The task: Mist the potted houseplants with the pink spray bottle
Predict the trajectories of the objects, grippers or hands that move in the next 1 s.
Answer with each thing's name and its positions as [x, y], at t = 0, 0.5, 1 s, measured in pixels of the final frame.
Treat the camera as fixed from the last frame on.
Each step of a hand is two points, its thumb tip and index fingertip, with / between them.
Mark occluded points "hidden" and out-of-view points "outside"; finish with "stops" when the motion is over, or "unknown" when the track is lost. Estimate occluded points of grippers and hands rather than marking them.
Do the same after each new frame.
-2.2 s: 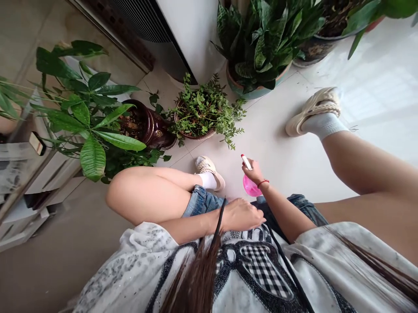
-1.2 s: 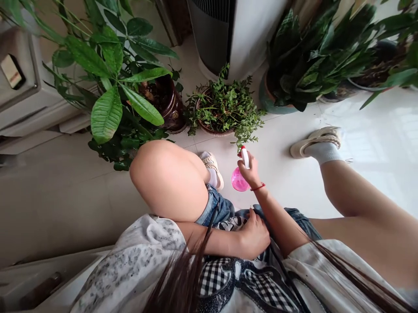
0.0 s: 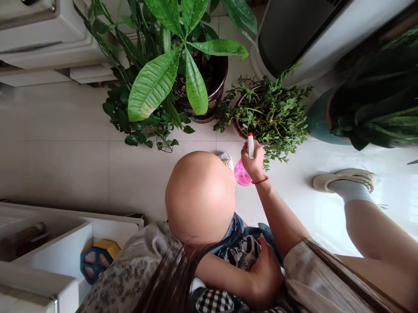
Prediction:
pink spray bottle: [244, 169] [247, 172] [258, 179]
left hand: [278, 273]/[272, 258] [275, 277]/[267, 258] [246, 183]/[248, 172]
right hand: [245, 150]/[245, 148] [252, 152]/[252, 151] [264, 158]/[266, 156]

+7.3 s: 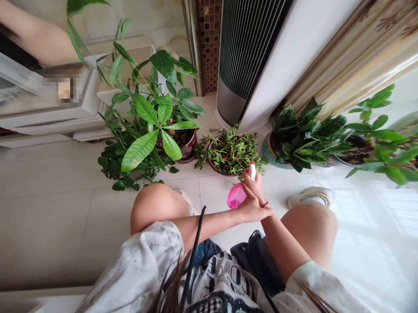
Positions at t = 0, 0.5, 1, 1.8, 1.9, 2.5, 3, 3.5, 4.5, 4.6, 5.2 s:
pink spray bottle: [238, 193] [243, 198] [247, 205] [242, 209] [241, 209] [242, 210] [242, 212] [240, 213] [232, 209] [231, 207] [232, 205]
left hand: [273, 212]/[259, 204] [279, 223]/[259, 213] unknown
right hand: [244, 174]/[247, 175] [248, 179]/[252, 181] [252, 184]/[256, 186] [246, 189]/[248, 190] [246, 189]/[246, 189] [245, 190]/[247, 192] [243, 192]/[244, 194] [239, 194]/[239, 194] [230, 192]/[227, 189] [229, 192]/[226, 188] [230, 188]/[230, 186]

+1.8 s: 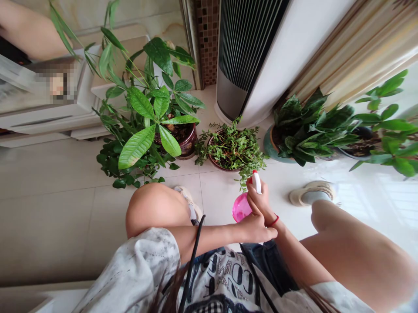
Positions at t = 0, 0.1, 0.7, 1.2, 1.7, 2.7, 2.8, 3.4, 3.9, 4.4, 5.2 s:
pink spray bottle: [244, 204] [243, 204] [244, 206] [244, 208] [242, 209] [234, 205] [233, 203] [233, 201] [234, 198] [231, 198] [226, 198]
left hand: [276, 235]/[265, 232] [276, 235]/[264, 232] [276, 236]/[265, 233] [276, 239]/[265, 236] [274, 240]/[264, 237] [266, 233]/[257, 230] [264, 231]/[256, 228] [264, 229]/[256, 226] [267, 229]/[259, 228] [261, 219]/[257, 207] [230, 177]/[231, 171]
right hand: [248, 184]/[249, 185] [248, 185]/[248, 185] [246, 185]/[249, 187] [245, 188]/[246, 190] [240, 190]/[241, 190] [231, 188]/[228, 184] [230, 187]/[228, 184] [232, 184]/[231, 182] [237, 179]/[237, 178] unknown

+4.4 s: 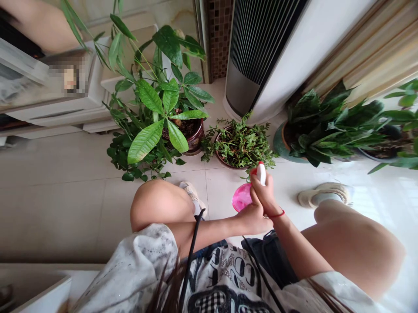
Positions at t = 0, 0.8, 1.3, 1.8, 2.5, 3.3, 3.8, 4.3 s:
pink spray bottle: [237, 197] [232, 196] [220, 193] [219, 190] [218, 188] [221, 189] [226, 184] [233, 187]
left hand: [268, 220]/[265, 207] [237, 176]/[239, 169] [221, 165]/[221, 169] [223, 168]/[225, 169] [224, 167]/[225, 168] [227, 167]/[229, 167] [230, 171]/[233, 168] [236, 177]/[240, 175]

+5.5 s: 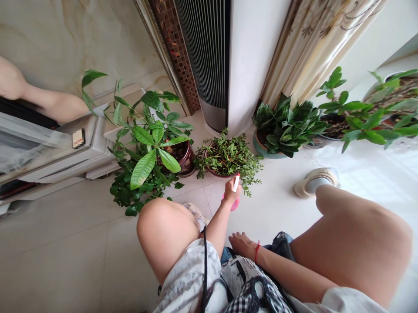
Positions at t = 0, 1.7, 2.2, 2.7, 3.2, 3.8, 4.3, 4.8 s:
pink spray bottle: [234, 199] [230, 194] [229, 194] [226, 192] [231, 198] [237, 204] [237, 205] [240, 207]
left hand: [237, 186]/[241, 183] [228, 178]/[231, 175] [226, 177]/[228, 174] [219, 177]/[219, 173] [224, 183]/[223, 179] [237, 187]/[239, 185] [234, 186]/[235, 183] [242, 189]/[245, 187]

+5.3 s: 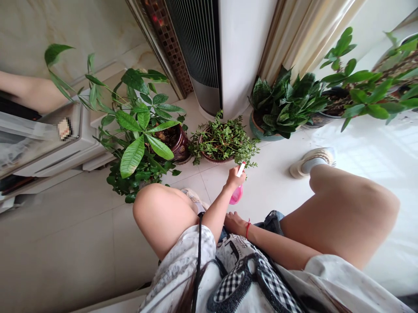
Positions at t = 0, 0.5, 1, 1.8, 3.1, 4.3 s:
pink spray bottle: [236, 191] [240, 187] [237, 180] [233, 169] hidden [219, 179]

